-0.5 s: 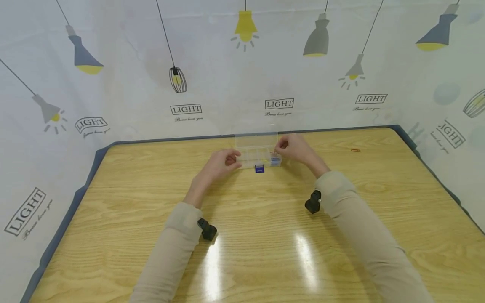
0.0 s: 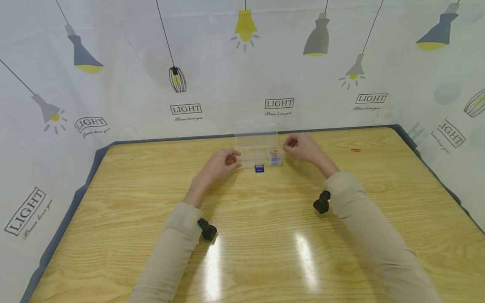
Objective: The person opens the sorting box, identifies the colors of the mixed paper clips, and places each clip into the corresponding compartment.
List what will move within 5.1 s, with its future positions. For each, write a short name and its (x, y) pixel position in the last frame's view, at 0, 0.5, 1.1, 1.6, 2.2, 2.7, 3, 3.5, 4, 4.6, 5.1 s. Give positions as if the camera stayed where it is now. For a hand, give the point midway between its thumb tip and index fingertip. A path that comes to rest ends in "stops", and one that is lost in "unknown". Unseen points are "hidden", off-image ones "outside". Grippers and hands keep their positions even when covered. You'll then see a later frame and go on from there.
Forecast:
red paper clip: (355, 150) (355, 150) (355, 150) (355, 150) (354, 150) (350, 152) (343, 151) (323, 150) (298, 146) (274, 147) (273, 150)
right hand: (283, 148) (301, 147) (331, 146) (353, 146) (353, 153) (348, 154) (340, 154) (322, 151) (299, 148) (277, 149) (279, 147)

